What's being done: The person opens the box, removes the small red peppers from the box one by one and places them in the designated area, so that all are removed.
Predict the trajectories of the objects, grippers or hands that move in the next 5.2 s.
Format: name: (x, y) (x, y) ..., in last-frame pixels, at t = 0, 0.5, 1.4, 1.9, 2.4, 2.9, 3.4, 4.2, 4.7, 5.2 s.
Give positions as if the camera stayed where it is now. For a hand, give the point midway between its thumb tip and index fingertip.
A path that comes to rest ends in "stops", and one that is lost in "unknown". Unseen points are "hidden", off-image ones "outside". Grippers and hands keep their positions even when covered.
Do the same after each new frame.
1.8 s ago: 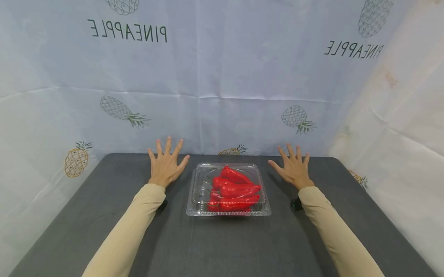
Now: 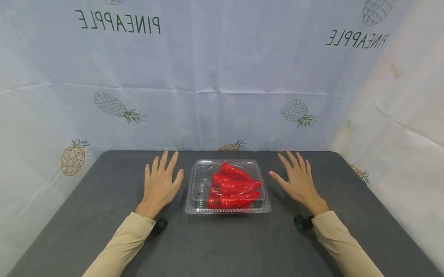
left hand: (178, 162) (177, 169) (182, 184) (188, 190) (188, 201) (189, 210) stops
right hand: (276, 165) (276, 173) (271, 188) (266, 197) (267, 202) (268, 211) stops

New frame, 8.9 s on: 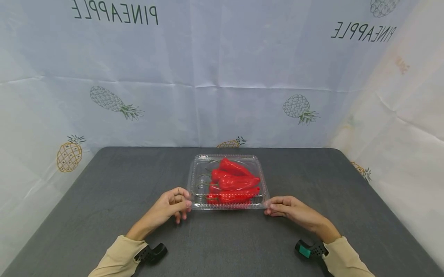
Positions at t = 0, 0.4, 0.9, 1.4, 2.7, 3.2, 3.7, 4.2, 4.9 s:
left hand: (188, 204) (189, 205) (189, 205) (189, 206) (189, 204) (186, 192) (194, 189) (198, 193) (196, 200)
right hand: (268, 210) (268, 211) (267, 211) (267, 212) (270, 194) (268, 195) (267, 190) (267, 178) (268, 166)

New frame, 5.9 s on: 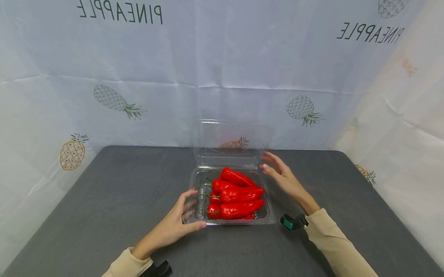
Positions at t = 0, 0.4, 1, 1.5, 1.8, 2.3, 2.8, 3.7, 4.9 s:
small red pepper: (239, 195) (239, 195) (239, 195) (239, 195) (239, 195) (238, 196) (238, 197) (239, 196) (255, 184)
right hand: (265, 160) (264, 163) (259, 168) (246, 182) (240, 189) (235, 197) (232, 200) (236, 197) (253, 184)

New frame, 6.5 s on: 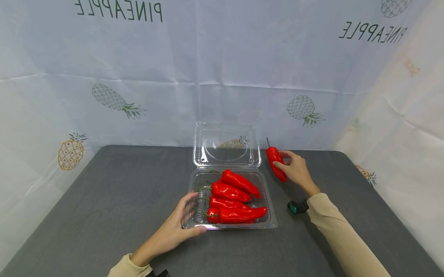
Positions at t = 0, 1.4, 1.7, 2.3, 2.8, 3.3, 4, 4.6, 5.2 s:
right hand: (278, 158) (283, 160) (283, 160) (277, 162) (265, 168) (252, 176) (240, 183) stops

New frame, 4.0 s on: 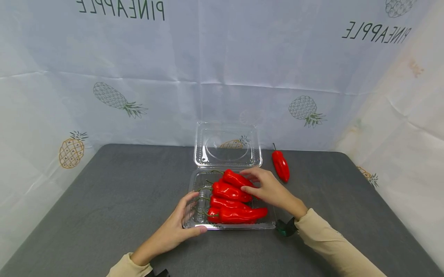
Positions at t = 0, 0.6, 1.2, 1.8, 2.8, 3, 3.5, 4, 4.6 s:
small red pepper: (239, 181) (239, 181) (239, 181) (247, 173) (269, 162) (276, 161) (284, 159) (292, 158) (295, 159)
right hand: (241, 184) (238, 184) (239, 183) (248, 174) (272, 162) (278, 160) (288, 157) (295, 156) (299, 157)

